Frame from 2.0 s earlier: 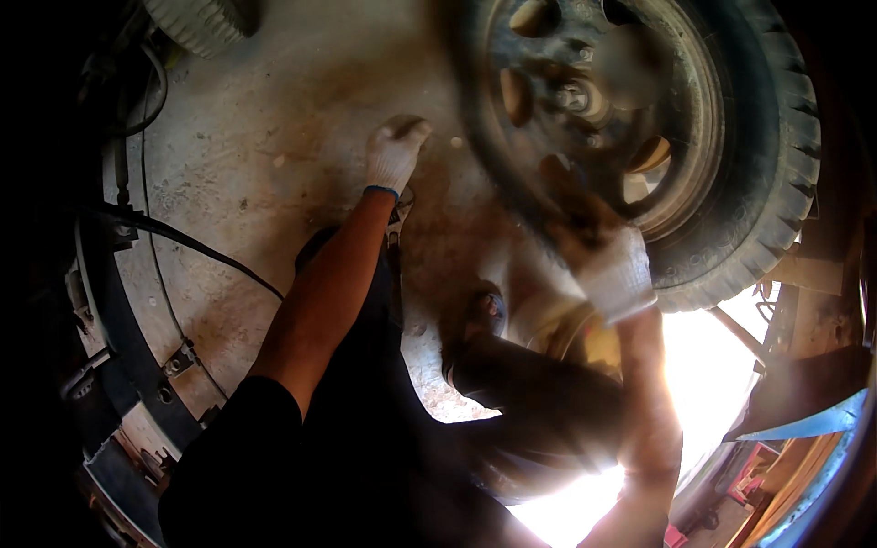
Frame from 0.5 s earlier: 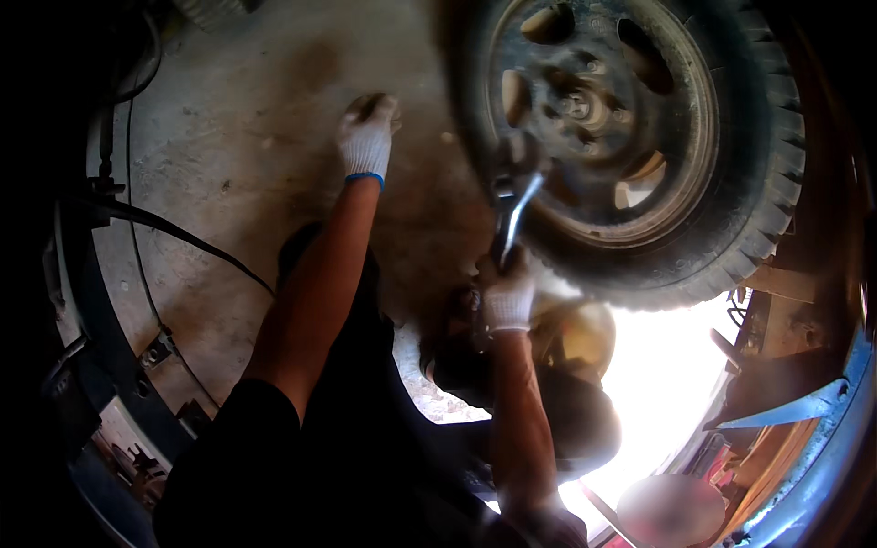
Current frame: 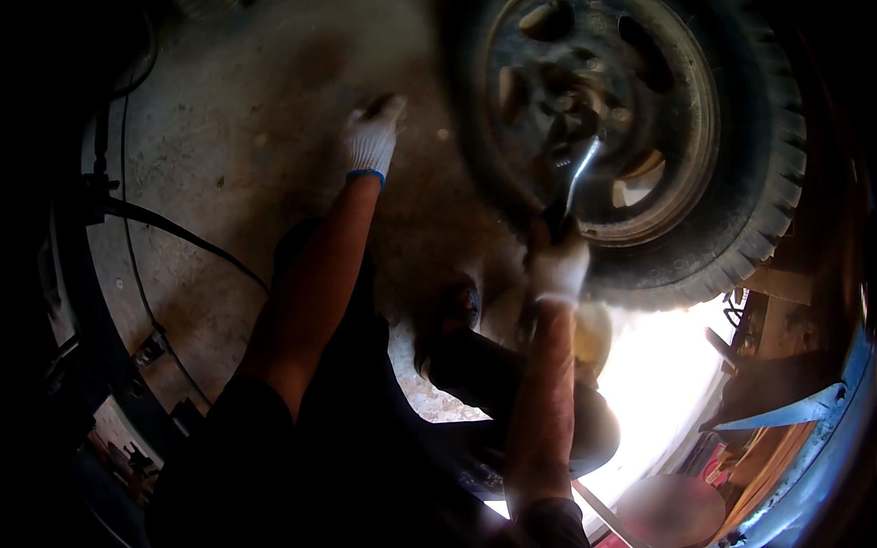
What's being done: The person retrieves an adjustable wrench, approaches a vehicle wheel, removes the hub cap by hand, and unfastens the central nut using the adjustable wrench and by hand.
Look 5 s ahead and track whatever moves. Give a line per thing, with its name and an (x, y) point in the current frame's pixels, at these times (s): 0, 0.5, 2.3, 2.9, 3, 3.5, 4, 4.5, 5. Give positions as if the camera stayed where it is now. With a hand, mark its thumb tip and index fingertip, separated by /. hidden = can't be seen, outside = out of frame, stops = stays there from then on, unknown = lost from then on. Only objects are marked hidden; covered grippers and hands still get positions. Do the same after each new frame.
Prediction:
adjustable wrench: (562, 212) (581, 200) (424, 299) (490, 256) (522, 242) (567, 207) (569, 188) (549, 217) (549, 232)
left hand: (396, 98)/(396, 99) (410, 110)/(405, 113) (493, 110)/(496, 108) (439, 95)/(441, 92) (435, 97)/(438, 94) (434, 100)/(435, 97) (458, 108)/(459, 108) (465, 113)/(467, 111) (448, 101)/(446, 97)
right hand: (537, 219)/(548, 221) (562, 209)/(571, 218) (410, 294)/(411, 301) (471, 272)/(480, 275) (497, 261)/(505, 266) (546, 227)/(557, 228) (547, 204)/(558, 210) (517, 252)/(539, 268) (510, 246)/(509, 248)

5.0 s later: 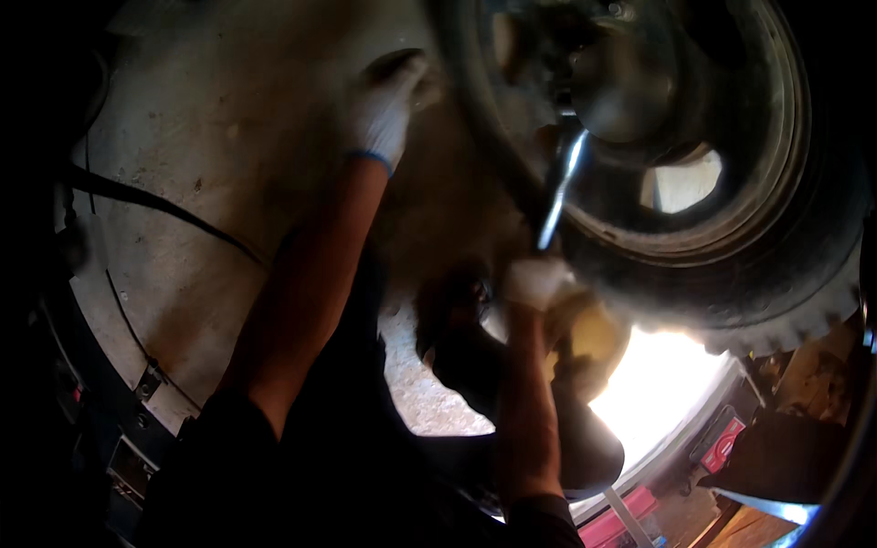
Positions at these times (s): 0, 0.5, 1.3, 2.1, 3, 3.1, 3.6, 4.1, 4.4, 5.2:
adjustable wrench: (555, 208) (533, 182) (405, 241) (402, 268) stops
left hand: (407, 62)/(407, 57) (426, 73)/(427, 69) (460, 78)/(457, 70) (480, 116)/(486, 110) (480, 109)/(487, 115) (480, 106)/(487, 113) (488, 107)/(493, 111) (474, 102)/(483, 109) (488, 101)/(494, 110) (487, 14)/(479, 9)
right hand: (509, 224)/(510, 224) (500, 204)/(510, 209) (402, 283)/(408, 285) (510, 121)/(506, 115) (561, 90)/(567, 83) (558, 93)/(565, 82) (579, 77)/(590, 85) (576, 99)/(579, 90) (581, 71)/(591, 79) (577, 51)/(566, 50)

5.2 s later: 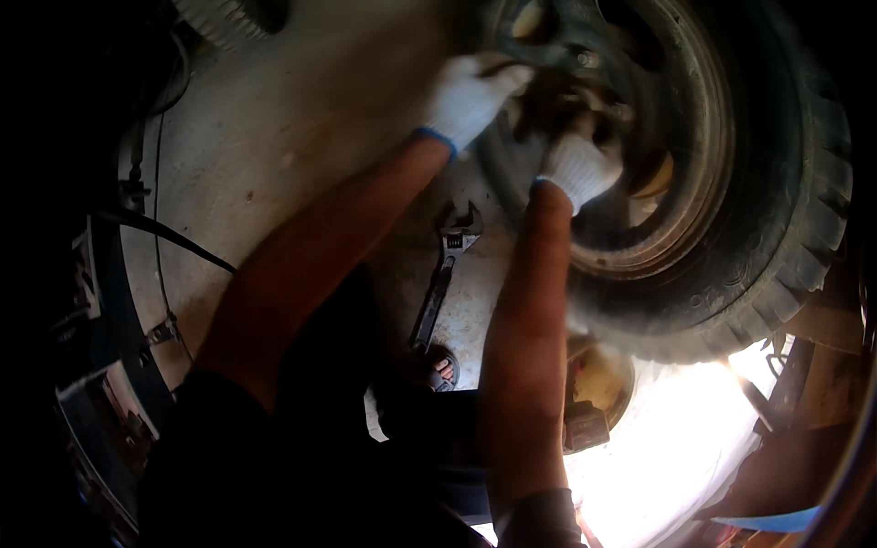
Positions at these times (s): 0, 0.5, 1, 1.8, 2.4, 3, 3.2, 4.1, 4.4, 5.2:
adjustable wrench: (441, 279) (441, 279) (441, 279) (441, 279) (441, 279) (450, 278) (447, 274) (547, 234) (562, 219) (521, 217)
left hand: (522, 78)/(518, 75) (592, 82)/(603, 71) (578, 92)/(590, 82) (574, 112)/(596, 113) (601, 123)/(615, 116) (596, 134)/(625, 127) (592, 129)/(627, 117) (586, 133)/(596, 124) (585, 131)/(597, 123) (578, 62)/(582, 59)
right hand: (593, 111)/(588, 113) (602, 124)/(609, 129) (581, 137)/(587, 131) (585, 129)/(575, 135) (599, 148)/(596, 154) (450, 264)/(484, 268) (445, 266)/(469, 259) (529, 192)/(594, 204) (552, 172)/(570, 176) (514, 191)/(521, 194)

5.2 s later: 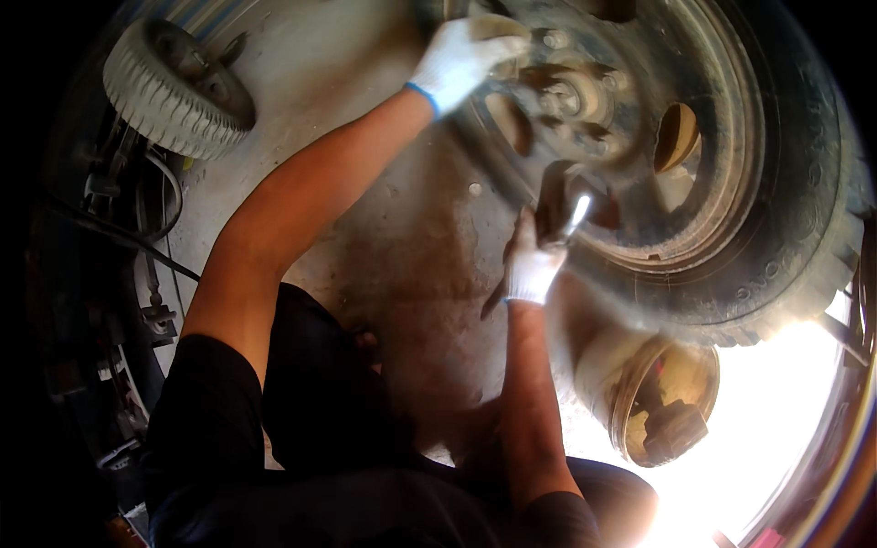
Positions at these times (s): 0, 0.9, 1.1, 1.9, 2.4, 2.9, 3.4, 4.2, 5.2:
adjustable wrench: (541, 236) (483, 274) (487, 294) hidden hidden hidden hidden hidden hidden
left hand: (528, 44)/(532, 40) (520, 49)/(527, 46) (524, 57)/(530, 56) (537, 75)/(543, 73) (535, 86)/(541, 79) (525, 83)/(535, 86) (524, 85)/(525, 88) (529, 93)/(538, 94) (534, 92)/(539, 99)
right hand: (525, 209)/(533, 208) (469, 262)/(483, 270) (472, 263)/(487, 272) unknown

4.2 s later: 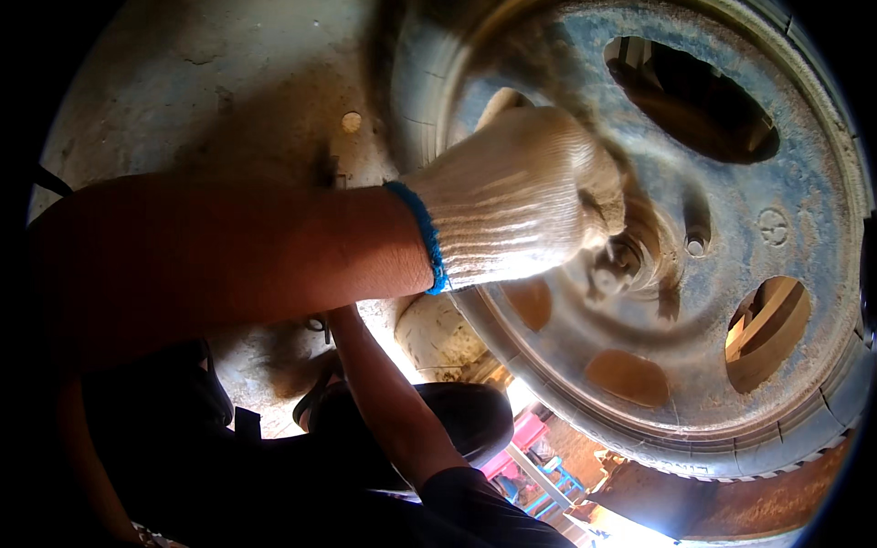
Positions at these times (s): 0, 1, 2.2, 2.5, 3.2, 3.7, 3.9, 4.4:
adjustable wrench: hidden hidden (322, 247) (354, 243) (424, 214) (412, 235) (422, 232) (407, 235)
left hand: (595, 221)/(599, 222) (598, 218)/(592, 222) (592, 187)/(574, 173) (644, 183)/(638, 127) (661, 96)/(622, 57) (603, 78)/(540, 30) (584, 18)/(523, 20) outside

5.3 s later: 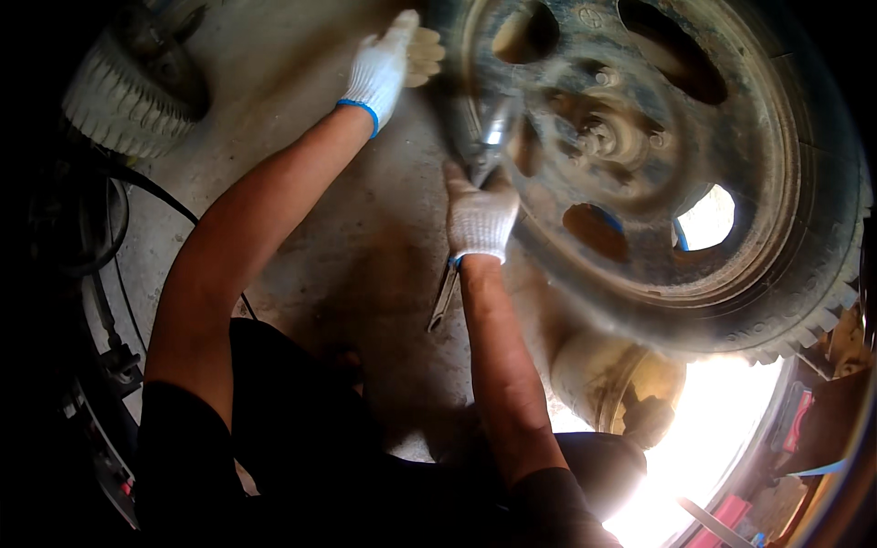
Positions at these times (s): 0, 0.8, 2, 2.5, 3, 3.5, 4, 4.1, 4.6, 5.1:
adjustable wrench: (474, 205) (474, 196) (443, 240) (395, 218) (426, 195) (478, 158) (529, 163) (516, 166) (500, 177) (486, 197)
left hand: (408, 12)/(429, 43) (407, 20)/(423, 47) (363, 251)/(384, 241) (353, 237)/(359, 231) (417, 235)/(415, 223) (486, 179)/(463, 180) (493, 93)/(496, 90) (485, 87)/(490, 84) (456, 42)/(462, 41) (532, 101)/(532, 80)
right hand: (449, 161)/(473, 154) (446, 154)/(467, 156) (422, 220)/(432, 214) (460, 208)/(469, 216) (395, 252)/(410, 241) (465, 209)/(469, 206) (504, 210)/(510, 202) (493, 212)/(499, 207) (465, 217)/(469, 214) (462, 239)/(466, 240)

